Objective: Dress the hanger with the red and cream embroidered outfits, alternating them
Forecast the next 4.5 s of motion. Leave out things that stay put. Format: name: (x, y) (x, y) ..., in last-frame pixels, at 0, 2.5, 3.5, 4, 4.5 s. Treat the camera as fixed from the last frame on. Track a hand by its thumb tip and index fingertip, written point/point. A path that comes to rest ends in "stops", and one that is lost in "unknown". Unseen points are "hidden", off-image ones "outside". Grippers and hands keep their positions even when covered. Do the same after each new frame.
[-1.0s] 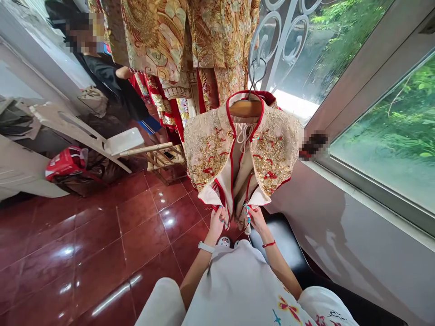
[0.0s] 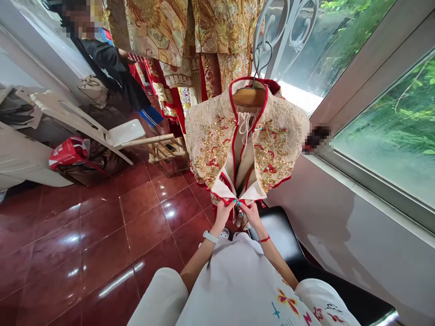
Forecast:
right hand: (239, 202)/(240, 209) (233, 198)/(233, 206) (237, 200)/(236, 199) (236, 197)/(241, 203) unknown

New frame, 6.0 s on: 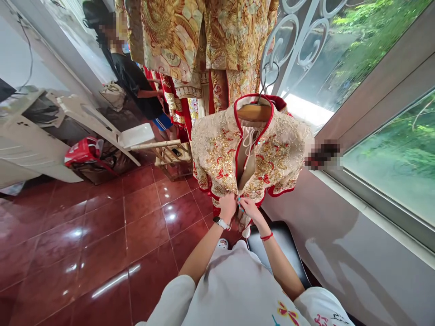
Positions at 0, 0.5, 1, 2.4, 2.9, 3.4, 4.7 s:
left hand: (234, 198)/(234, 198) (240, 191)/(238, 195) (240, 190)/(238, 195) (209, 185)/(212, 183) unknown
right hand: (236, 201)/(243, 207) (247, 169)/(250, 176) (256, 123)/(261, 137) unknown

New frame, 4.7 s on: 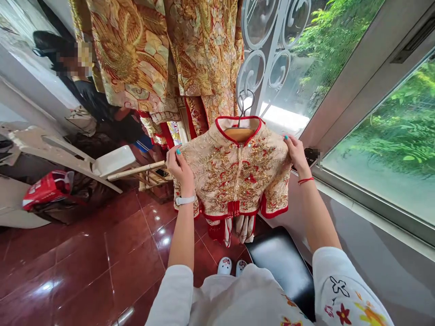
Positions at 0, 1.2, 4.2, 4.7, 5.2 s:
left hand: (177, 156)/(180, 150) (284, 146)/(280, 139) unknown
right hand: (285, 140)/(282, 142) (259, 199)/(259, 197) (237, 210)/(228, 200) (268, 196)/(279, 184) (281, 137)/(280, 142)

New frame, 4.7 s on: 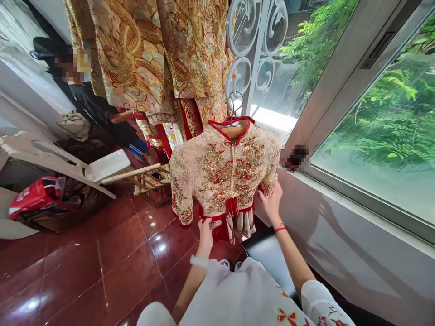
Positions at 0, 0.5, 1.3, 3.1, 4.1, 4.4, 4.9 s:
right hand: (261, 191)/(271, 179) (270, 134)/(270, 139) (251, 204)/(252, 209) (249, 192)/(251, 190) (243, 244)/(234, 238) (247, 248)/(239, 240) (242, 248)/(235, 243)

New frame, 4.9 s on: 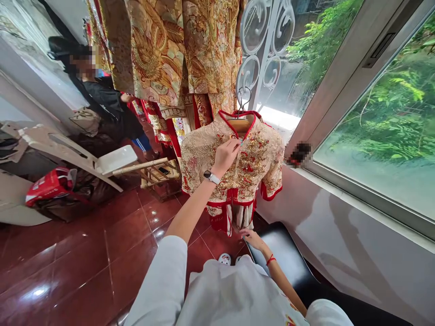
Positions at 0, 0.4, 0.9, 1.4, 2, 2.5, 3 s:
cream and gold embroidered jacket with red trim: (235, 162) (235, 162) (234, 164) (235, 163) (235, 163) (236, 161) (241, 139)
left hand: (238, 146)/(242, 145) (233, 151)/(236, 147) (234, 140)/(238, 139) (237, 138)/(238, 140) (232, 134)/(234, 138) (223, 155)/(200, 131) (178, 148)/(182, 140)
right hand: (244, 238)/(238, 233) (245, 176)/(241, 174) (235, 142)/(239, 146) (235, 147)/(241, 156) (233, 198)/(238, 203) (269, 187)/(279, 182) (285, 156)/(280, 147)

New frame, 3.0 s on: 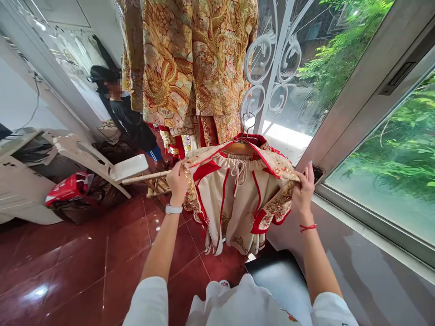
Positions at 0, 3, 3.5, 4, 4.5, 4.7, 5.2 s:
cream and gold embroidered jacket with red trim: (245, 161) hidden outside outside outside outside outside
cream drawstring skirt with red panels: (236, 201) (240, 196) (239, 191) (223, 187) (224, 181) stops
left hand: (181, 167)/(186, 159) (232, 190)/(232, 193) (273, 220)/(277, 208) (251, 250)/(253, 257) (265, 251)/(264, 256) (269, 250)/(267, 253) (277, 257)/(278, 261)

